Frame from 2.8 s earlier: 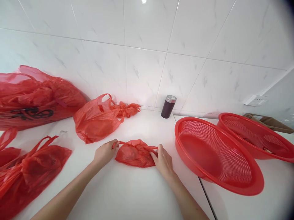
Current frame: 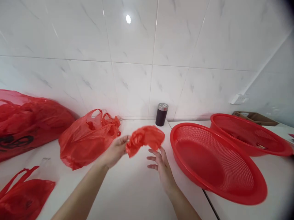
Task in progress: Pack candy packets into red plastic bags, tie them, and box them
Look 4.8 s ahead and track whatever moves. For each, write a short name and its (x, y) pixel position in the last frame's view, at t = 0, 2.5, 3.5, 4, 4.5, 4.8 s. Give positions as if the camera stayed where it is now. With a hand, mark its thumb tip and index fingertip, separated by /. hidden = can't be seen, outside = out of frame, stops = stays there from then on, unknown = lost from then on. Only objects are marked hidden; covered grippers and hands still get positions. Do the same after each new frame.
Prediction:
red plastic bag for candy: (146, 139) (133, 174) (143, 199) (150, 219) (157, 218) (166, 202)
red plastic colander basket: (216, 162) (216, 162) outside (227, 166) stops
bunch of candy packets: hidden hidden (236, 167) (236, 167) (199, 167) (205, 154)
left hand: (135, 141)/(137, 140) (106, 163)/(115, 155) unknown
right hand: (156, 153)/(153, 147) (157, 207)/(149, 171) (236, 190)/(233, 168) (189, 144)/(190, 137) (203, 177)/(195, 170) (206, 162)/(202, 158)

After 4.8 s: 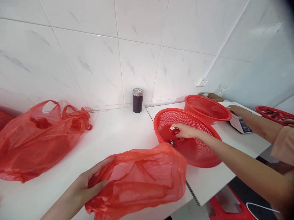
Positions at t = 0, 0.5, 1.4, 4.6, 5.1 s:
red plastic bag for candy: (140, 180) (139, 182) (140, 178) hidden (119, 171)
bunch of candy packets: (175, 132) (172, 131) (170, 120) hidden (134, 168)
right hand: (175, 138)/(172, 135) (171, 134)/(170, 130) (165, 125)/(165, 120) unknown

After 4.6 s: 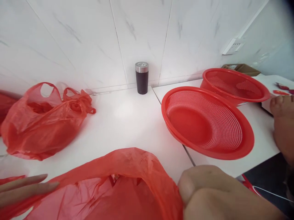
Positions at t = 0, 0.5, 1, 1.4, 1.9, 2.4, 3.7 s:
red plastic bag for candy: hidden (125, 164) (114, 163) (105, 164) (119, 157) (110, 155) (120, 139)

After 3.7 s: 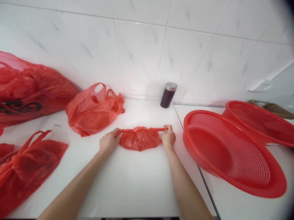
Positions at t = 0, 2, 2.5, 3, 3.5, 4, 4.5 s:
red plastic bag for candy: (140, 139) hidden hidden outside outside outside outside
tied red plastic bag: (32, 166) (32, 166) (32, 166) (32, 166) (32, 166) (32, 166) (26, 173)
right hand: (168, 131)/(165, 127) (100, 173)/(106, 159) outside outside outside outside outside

